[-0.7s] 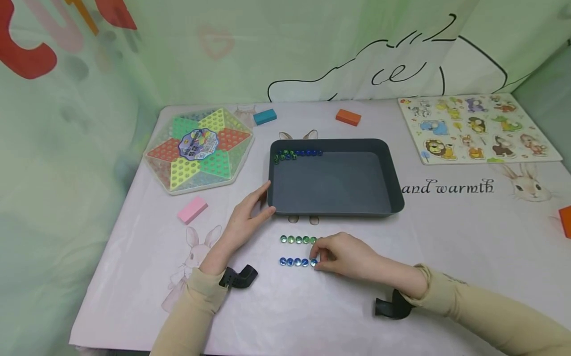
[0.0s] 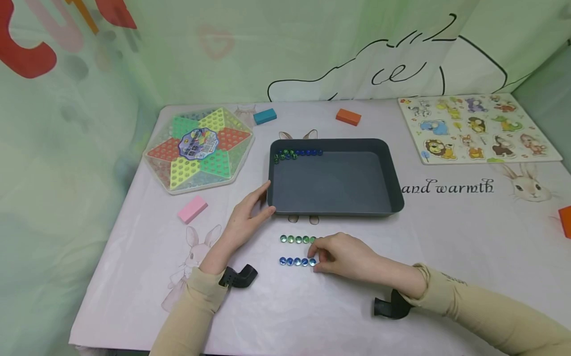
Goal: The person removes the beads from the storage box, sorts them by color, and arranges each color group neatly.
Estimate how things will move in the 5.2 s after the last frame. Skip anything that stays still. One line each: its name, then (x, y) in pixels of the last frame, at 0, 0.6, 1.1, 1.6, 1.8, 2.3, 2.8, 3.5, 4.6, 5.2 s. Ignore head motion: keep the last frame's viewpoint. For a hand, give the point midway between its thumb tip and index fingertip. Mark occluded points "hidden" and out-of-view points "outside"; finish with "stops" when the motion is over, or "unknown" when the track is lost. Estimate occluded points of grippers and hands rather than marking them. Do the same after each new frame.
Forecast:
blue glass bead: (319, 152) (319, 152) (319, 152) (319, 152) (319, 153) (321, 156) (322, 157) (325, 195) (321, 263) (320, 263)
right hand: (325, 265) (331, 203) (335, 157) (336, 154) (333, 154) (336, 158) (337, 159) (339, 198) (334, 263) (333, 260)

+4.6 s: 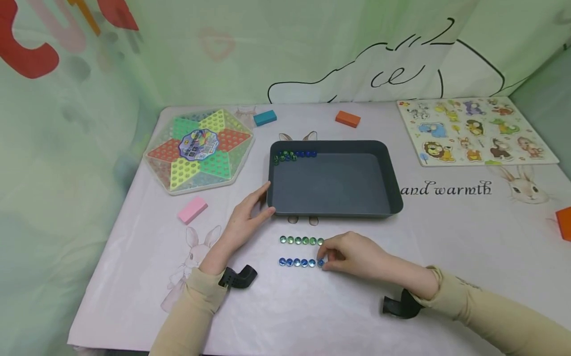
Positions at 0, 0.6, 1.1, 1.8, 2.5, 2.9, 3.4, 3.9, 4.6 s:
blue glass bead: (314, 153) (314, 153) (314, 153) (314, 153) (314, 155) (314, 156) (314, 157) (320, 151) (326, 201)
right hand: (334, 264) (332, 260) (336, 197) (329, 150) (328, 155) (327, 157) (327, 158) (334, 154) (341, 205)

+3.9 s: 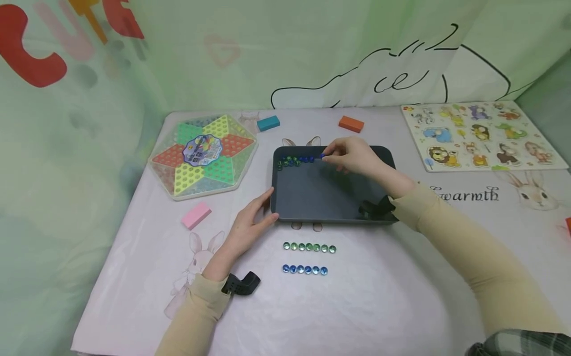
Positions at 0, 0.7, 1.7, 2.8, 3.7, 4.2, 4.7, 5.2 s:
blue glass bead: (323, 156) (329, 207) (331, 268) stops
blue glass bead: (311, 159) (311, 159) (311, 159) (311, 159) (311, 159) (311, 159) (312, 162) (319, 168)
right hand: (337, 159) (344, 211) (345, 271) (338, 231) (326, 161) (325, 161) (325, 163) (333, 169)

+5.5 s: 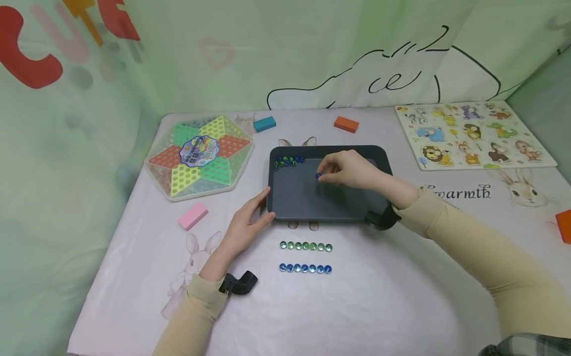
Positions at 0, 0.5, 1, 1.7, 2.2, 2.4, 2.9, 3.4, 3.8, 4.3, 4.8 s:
blue glass bead: (318, 176) (331, 205) (338, 251) (336, 269) stops
right hand: (332, 178) (345, 208) (352, 253) (349, 271) (349, 271) (348, 265) (344, 204) (327, 166) (322, 159) (315, 160) (316, 165)

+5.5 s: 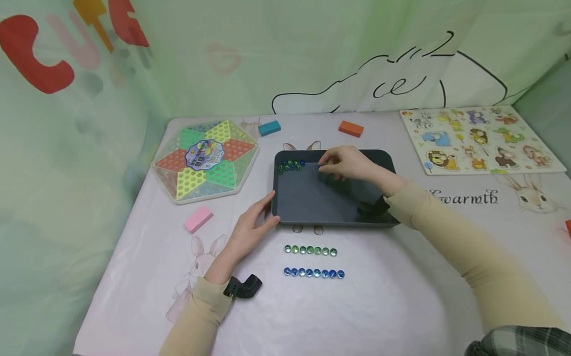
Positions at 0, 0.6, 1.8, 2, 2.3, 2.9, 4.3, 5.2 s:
blue glass bead: (319, 167) (340, 208) (350, 274) stops
blue glass bead: (302, 163) (302, 163) (302, 163) (302, 163) (302, 163) (302, 163) (304, 163) (312, 175)
right hand: (334, 169) (355, 209) (364, 276) (363, 276) (363, 275) (357, 242) (317, 165) (326, 176)

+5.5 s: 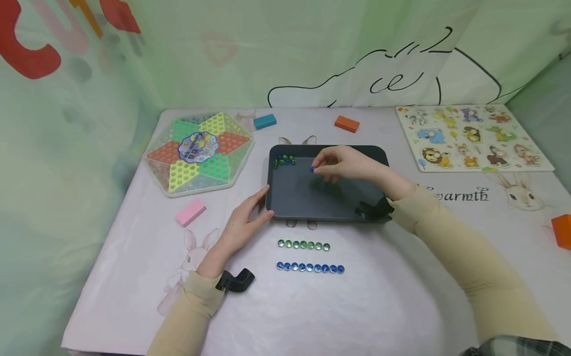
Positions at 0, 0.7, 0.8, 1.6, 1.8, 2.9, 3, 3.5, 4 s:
blue glass bead: (313, 170) (339, 232) (342, 242) (349, 268) stops
right hand: (327, 171) (354, 234) (357, 244) (364, 271) (364, 271) (344, 210) (338, 199) (319, 168) (309, 165)

